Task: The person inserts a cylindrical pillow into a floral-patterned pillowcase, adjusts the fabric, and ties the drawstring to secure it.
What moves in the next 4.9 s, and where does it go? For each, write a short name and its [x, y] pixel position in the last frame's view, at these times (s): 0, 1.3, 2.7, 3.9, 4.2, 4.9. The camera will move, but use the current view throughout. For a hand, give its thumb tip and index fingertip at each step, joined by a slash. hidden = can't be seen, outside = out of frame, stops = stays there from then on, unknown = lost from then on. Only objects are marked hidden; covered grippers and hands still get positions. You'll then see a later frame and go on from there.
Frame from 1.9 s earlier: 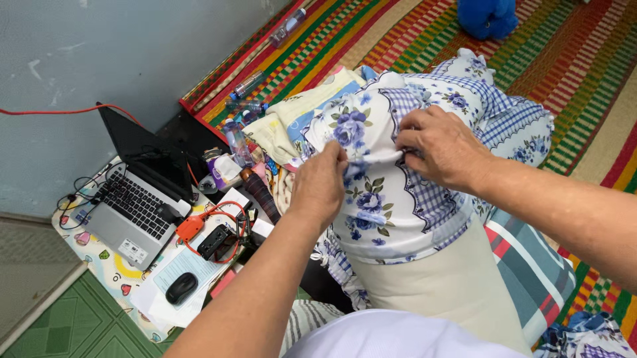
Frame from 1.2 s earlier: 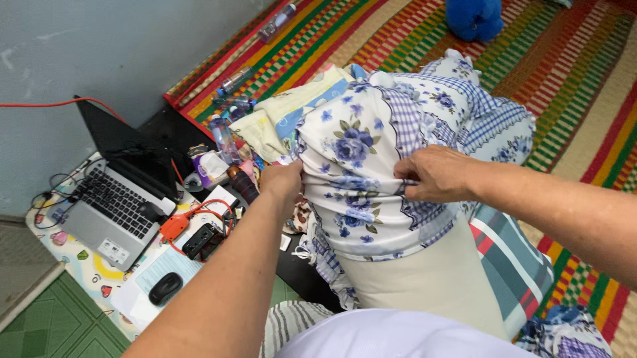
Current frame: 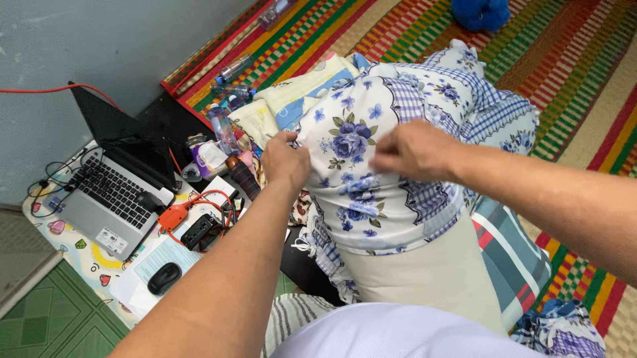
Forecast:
left hand: [299, 150]/[293, 136] [309, 144]/[309, 134] [346, 125]/[341, 121] [286, 154]/[291, 154] [297, 173]/[305, 174] [344, 135]/[305, 110]
right hand: [375, 164]/[379, 162] [390, 114]/[369, 101] [373, 132]/[364, 120] [357, 188]/[339, 163] [358, 199]/[347, 198] [431, 121]/[436, 121]

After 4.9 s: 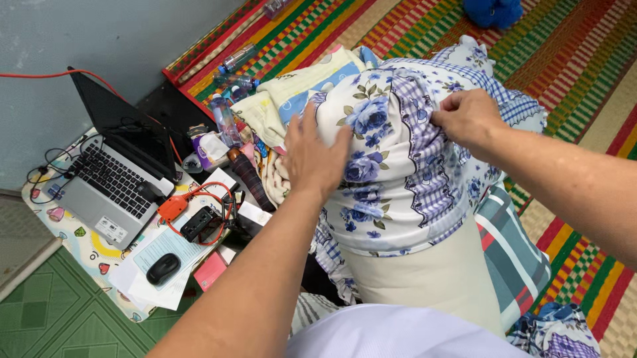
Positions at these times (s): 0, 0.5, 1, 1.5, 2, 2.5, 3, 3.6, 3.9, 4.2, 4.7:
left hand: [348, 131]/[308, 105] [363, 132]/[321, 98] [347, 124]/[339, 120] [336, 122]/[334, 119] [344, 143]/[355, 131] [355, 156]/[343, 158] [308, 197]/[298, 196] [361, 195]/[324, 182] [362, 186]/[294, 163] [355, 163]/[296, 148] [345, 152]/[292, 148]
right hand: [435, 118]/[439, 118] [451, 127]/[458, 127] [438, 115]/[445, 119] [420, 108]/[430, 97] [376, 148]/[383, 144] [403, 167]/[406, 159] [459, 158]/[456, 164] [454, 191]/[449, 189] [459, 190]/[456, 200] [456, 187]/[452, 199] [441, 184]/[435, 195]

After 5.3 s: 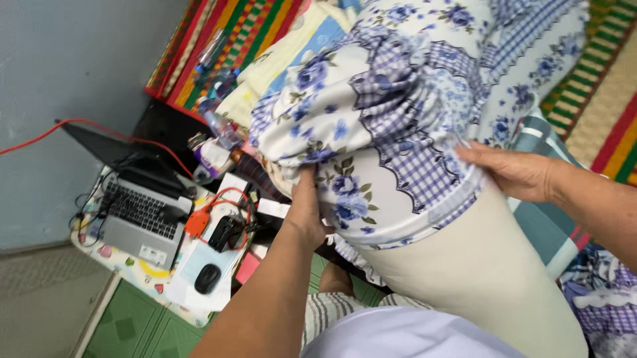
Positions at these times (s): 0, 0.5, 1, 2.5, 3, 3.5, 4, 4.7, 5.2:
white cylindrical bolster pillow: [468, 273] [478, 250] [443, 210] [481, 305] [497, 296] [524, 307] [550, 294] [549, 292] [509, 204]
blue floral bolster pillowcase: [383, 124] [439, 79] [420, 63] [443, 135] [480, 133] [511, 154] [506, 153] [524, 119] [502, 102]
left hand: [315, 150]/[319, 170] [359, 28]/[326, 91] outside/[334, 36] [383, 189]/[385, 193] [435, 181]/[425, 182] [497, 212]/[476, 203] [478, 209]/[472, 213] [544, 164]/[530, 181] [572, 26]/[539, 32]
right hand: [460, 146]/[462, 149] [519, 72]/[485, 96] [520, 12]/[483, 52] [564, 137]/[544, 129] [454, 236]/[553, 194] [483, 229]/[582, 208] [478, 249]/[567, 218] [548, 221]/[566, 238] [590, 80]/[607, 104]

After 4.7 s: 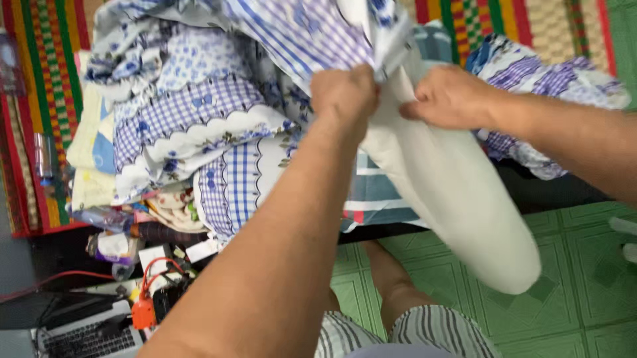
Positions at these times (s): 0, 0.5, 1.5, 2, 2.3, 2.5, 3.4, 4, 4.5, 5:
white cylindrical bolster pillow: [443, 174] [332, 133] [323, 212] [321, 218] [328, 225] [331, 249] [344, 240] [349, 256] [338, 298] [332, 288]
blue floral bolster pillowcase: [318, 40] [285, 38] [209, 33] [174, 50] [192, 52] [202, 72] [237, 83] [244, 96] [222, 133] [203, 124]
left hand: [364, 68]/[366, 90] outside [170, 101]/[152, 96] [185, 139]/[179, 139] [195, 164]/[193, 162] [207, 190]/[201, 186] [209, 208]/[208, 204] [213, 228]/[214, 221] [152, 185]/[70, 168] [196, 160]/[178, 135]
right hand: [406, 113]/[431, 117] outside [211, 145]/[237, 160] [253, 58]/[220, 40] [267, 67]/[270, 73] [291, 124]/[291, 127] [330, 32]/[333, 46] [364, 119]/[377, 126] [328, 72]/[324, 50] [236, 96]/[218, 85]

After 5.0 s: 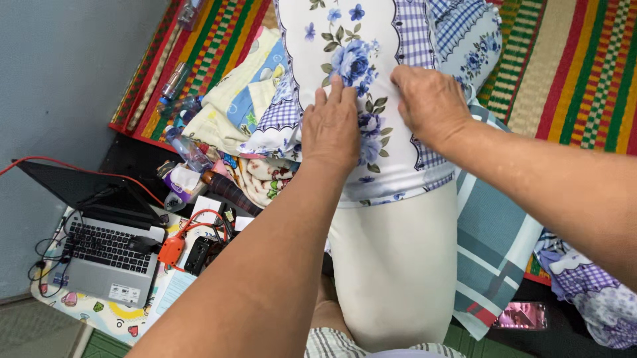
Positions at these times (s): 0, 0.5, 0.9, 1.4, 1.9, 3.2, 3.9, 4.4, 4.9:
white cylindrical bolster pillow: [394, 268] [392, 266] [391, 270] [396, 270] [393, 273] [393, 290] [391, 289] [391, 308] [390, 306]
blue floral bolster pillowcase: [368, 99] [368, 105] [369, 102] [372, 92] [365, 93] [381, 114] [372, 114] [389, 126] [385, 127]
left hand: [346, 121]/[348, 98] [350, 118]/[356, 104] [356, 131]/[366, 99] [365, 120]/[365, 118] [366, 177]/[367, 177] [349, 122]/[355, 109] [349, 153]/[351, 150] [359, 212]/[361, 213] [362, 126]/[353, 109]
right hand: [403, 93]/[397, 80] [404, 95]/[402, 87] [413, 152]/[410, 145] [409, 131]/[409, 118] [409, 191]/[414, 178] [411, 111]/[399, 67] [393, 147]/[399, 141] [386, 224]/[411, 226] [388, 148]/[397, 149]

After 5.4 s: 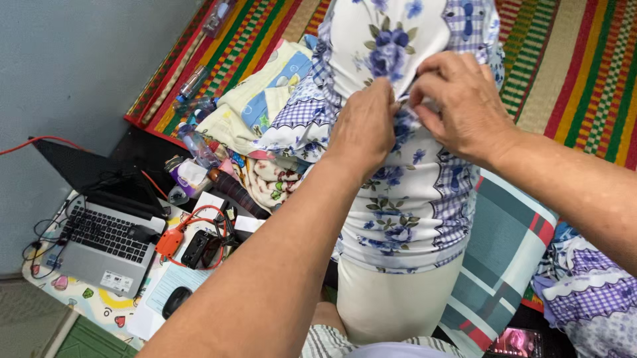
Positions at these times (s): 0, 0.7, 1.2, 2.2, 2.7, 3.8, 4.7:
white cylindrical bolster pillow: [394, 303] [393, 306] [395, 294] [397, 307] [391, 294] stops
blue floral bolster pillowcase: [406, 129] [404, 126] [401, 116] [410, 128] [409, 132] [411, 132] [409, 126]
left hand: [391, 105]/[384, 102] [392, 168]/[383, 168] [343, 123]/[340, 127] [337, 186]/[330, 181] [332, 171]/[326, 168] [341, 109]/[328, 104] [383, 113]/[391, 102]
right hand: [416, 111]/[416, 102] [400, 183]/[413, 188] [401, 162]/[408, 161] [377, 198]/[368, 188] [490, 92]/[483, 94] [487, 186]/[491, 187] [451, 95]/[459, 95]

